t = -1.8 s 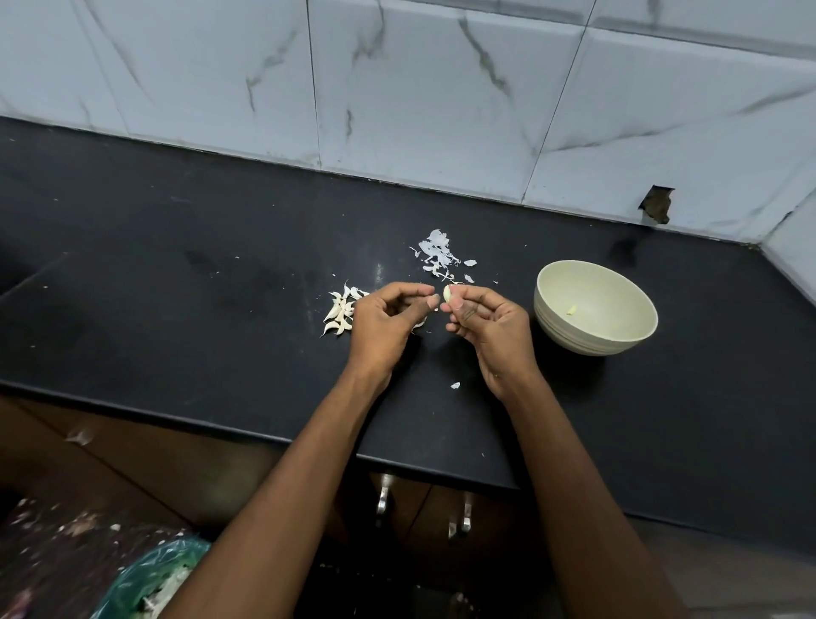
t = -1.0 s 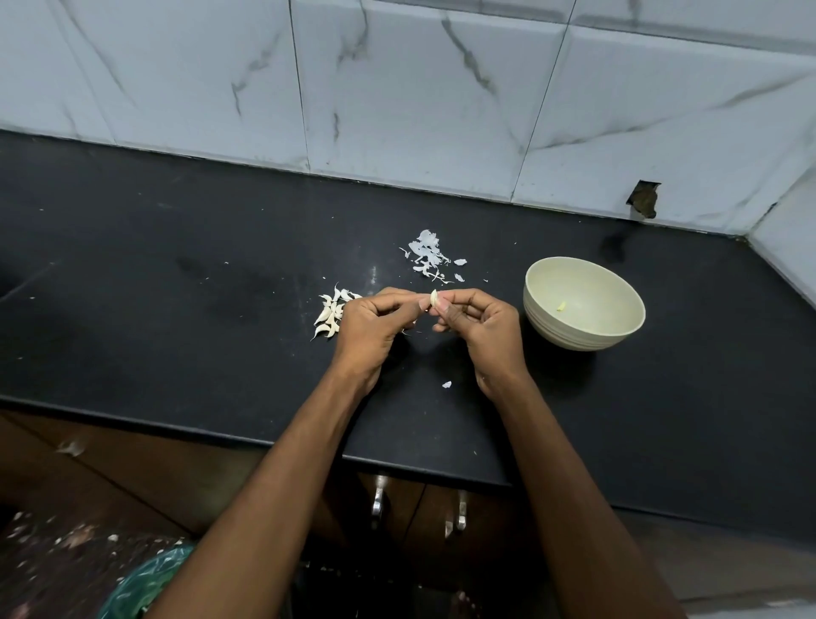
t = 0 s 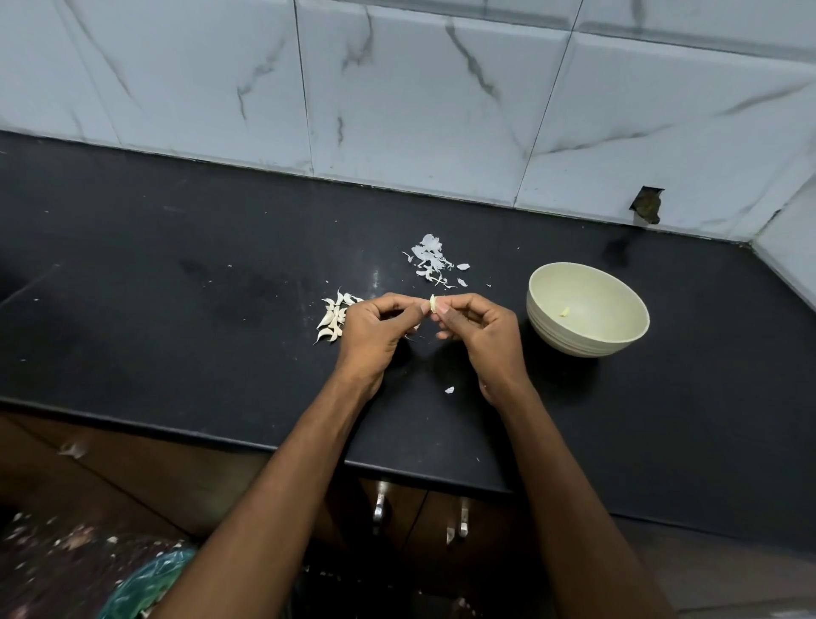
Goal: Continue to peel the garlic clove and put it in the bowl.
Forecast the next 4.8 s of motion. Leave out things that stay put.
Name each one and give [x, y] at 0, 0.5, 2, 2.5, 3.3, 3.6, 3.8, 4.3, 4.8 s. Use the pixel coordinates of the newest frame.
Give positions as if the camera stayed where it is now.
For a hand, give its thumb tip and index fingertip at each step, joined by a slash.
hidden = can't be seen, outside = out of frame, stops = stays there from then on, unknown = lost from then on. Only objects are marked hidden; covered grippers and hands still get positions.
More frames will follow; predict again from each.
garlic clove: [432, 304] [435, 308] [436, 305] [497, 289] hidden hidden hidden hidden hidden
garlic clove: hidden hidden hidden hidden hidden hidden hidden [362, 314] [369, 298]
piece of white garlic skin: hidden hidden [428, 311] [431, 304] [447, 287] stops
left hand: [425, 308]/[429, 307] [426, 310]/[430, 310] [425, 311]/[427, 310] [418, 319]/[427, 305] [289, 282]/[332, 284] [264, 283]/[309, 290] [271, 285]/[313, 293] [297, 291]/[327, 304] [295, 291]/[325, 302]
right hand: [440, 308]/[435, 305] [442, 306]/[438, 299] [444, 315]/[438, 298] [502, 298]/[503, 285] [399, 324]/[386, 331] [411, 275]/[402, 288] [406, 276]/[403, 271] [361, 319]/[358, 308] [373, 293]/[369, 299]

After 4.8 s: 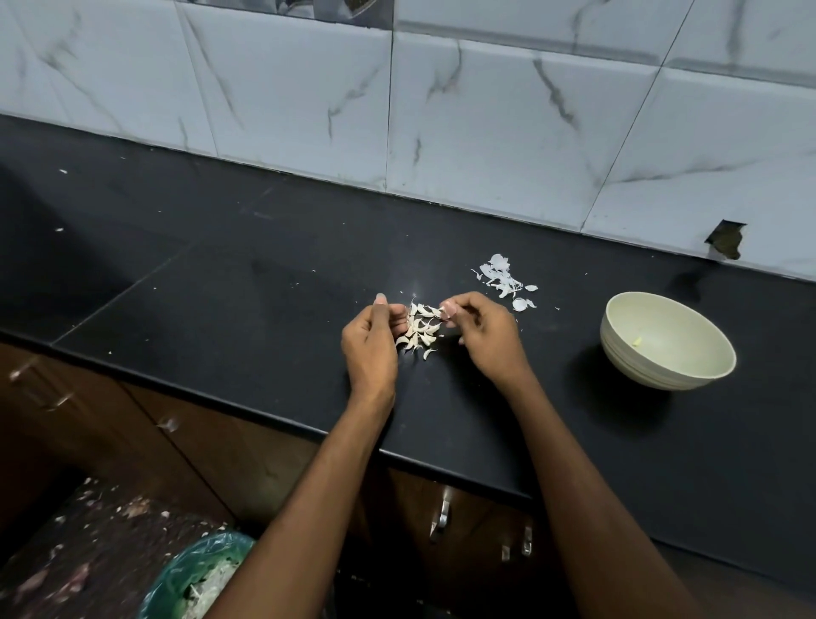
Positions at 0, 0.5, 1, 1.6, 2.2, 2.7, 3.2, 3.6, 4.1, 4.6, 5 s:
garlic clove: [445, 311] [509, 328] [525, 327] [516, 331] [513, 333] [511, 332] [506, 338] [502, 338] [500, 338] stops
left hand: [381, 299]/[406, 312] [499, 333]/[500, 324] [507, 335]/[510, 334] [506, 335]/[511, 335] [508, 339]/[511, 336] [505, 335]/[510, 337] [501, 343]/[509, 343] [497, 346]/[506, 343] [492, 343]/[504, 343] stops
right hand: [450, 307]/[444, 312] [510, 338]/[509, 324] [526, 335]/[526, 330] [518, 337]/[519, 330] [520, 333]/[520, 333] [517, 337]/[517, 330] [518, 344]/[513, 332] [522, 350]/[510, 336] [517, 347]/[509, 335] stops

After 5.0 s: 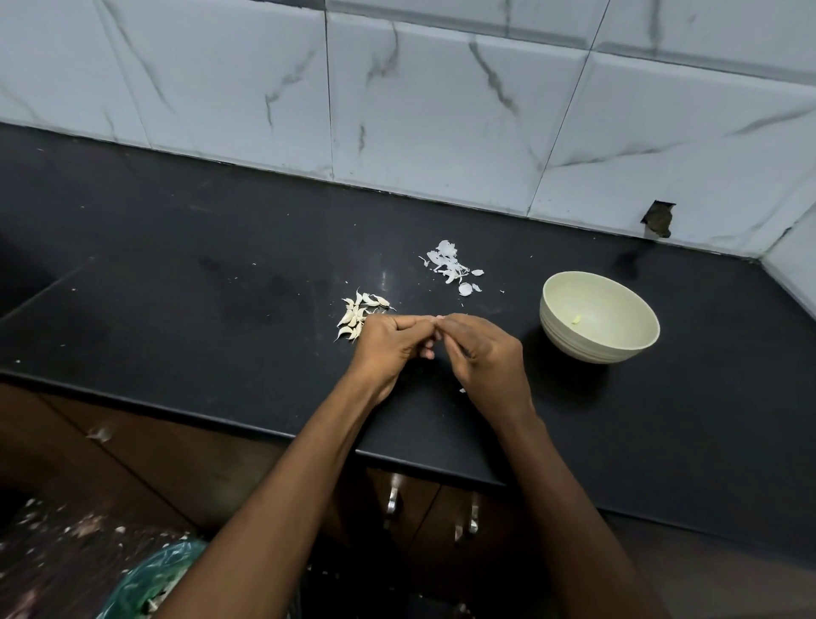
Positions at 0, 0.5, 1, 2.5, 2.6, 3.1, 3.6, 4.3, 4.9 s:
garlic clove: [437, 320] [440, 319] [437, 321] [438, 318] [439, 316] [450, 310] [454, 314] [469, 302] [459, 307]
left hand: [433, 328]/[446, 329] [431, 331]/[444, 332] [430, 334]/[440, 329] [436, 324]/[444, 335] [437, 324]/[445, 332] [442, 317]/[451, 319] [443, 324]/[454, 324] [445, 298]/[448, 301] [451, 316]/[454, 315]
right hand: [453, 330]/[444, 317] [452, 325]/[446, 312] [448, 330]/[439, 318] [453, 324]/[447, 315] [454, 323]/[449, 312] [455, 319]/[454, 310] [457, 319]/[454, 318] [472, 311]/[463, 307] [465, 316]/[459, 310]

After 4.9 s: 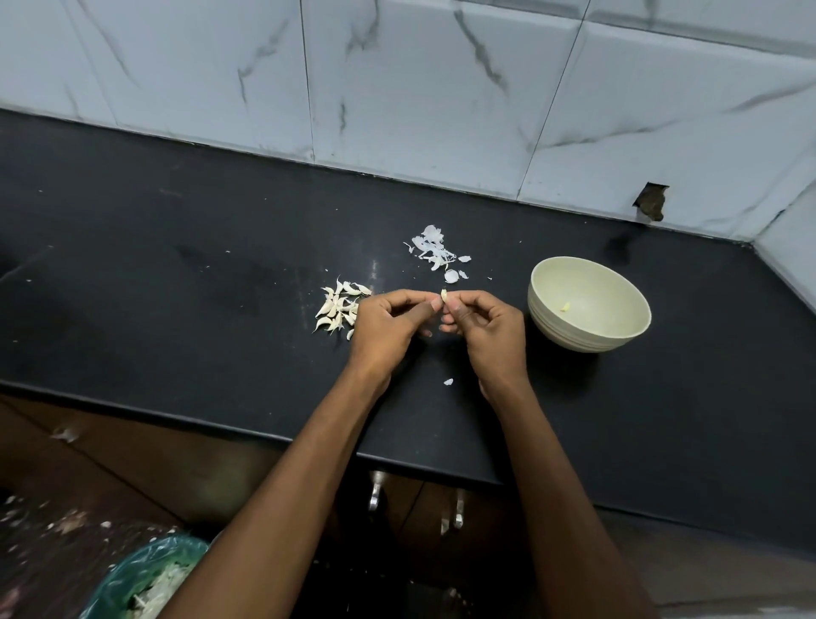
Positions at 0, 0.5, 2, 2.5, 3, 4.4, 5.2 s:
right hand: [450, 304]/[443, 298] [456, 305]/[448, 295] [441, 304]/[440, 292] [448, 305]/[441, 298] [447, 301]/[442, 288] [445, 307]/[442, 296] [461, 313]/[461, 298]

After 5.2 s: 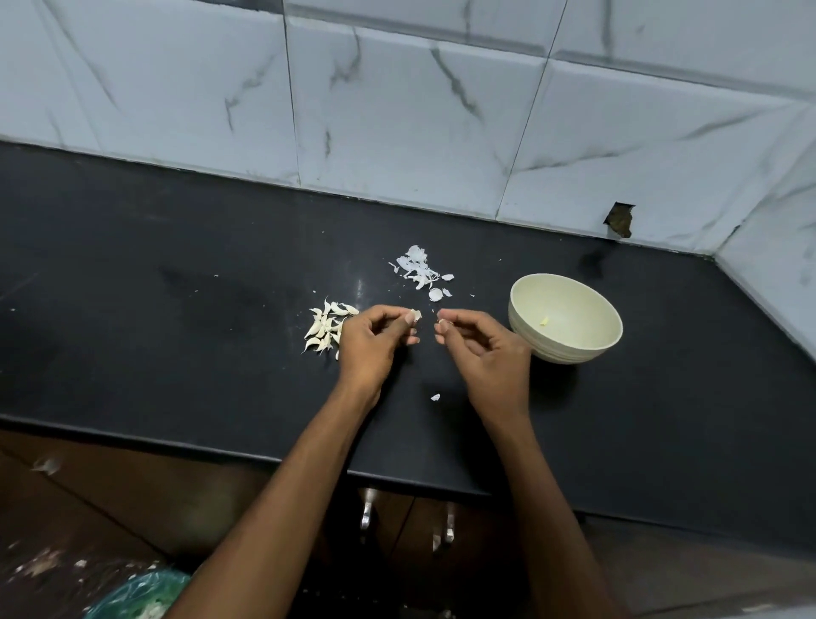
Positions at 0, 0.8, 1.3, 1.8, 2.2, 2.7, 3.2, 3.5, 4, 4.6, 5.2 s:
garlic clove: [349, 309] [349, 309] [349, 309] [351, 309] [364, 302] [444, 319] [434, 331] [430, 326] [433, 327] [428, 331] [429, 333]
left hand: [411, 319]/[413, 319] [415, 280]/[422, 274] [295, 278]/[319, 293] [307, 321]/[314, 312] [308, 311]/[313, 300] [429, 324]/[440, 325] [431, 329]/[430, 327] [423, 330]/[428, 331] stops
right hand: [446, 329]/[445, 315] [624, 308]/[617, 278] [441, 345]/[420, 327] [363, 308]/[362, 296] [369, 307]/[368, 304] [444, 327]/[446, 314] [430, 344]/[436, 337] [437, 332]/[438, 325] [438, 332]/[440, 324] [434, 333]/[429, 325] [434, 335]/[430, 331]

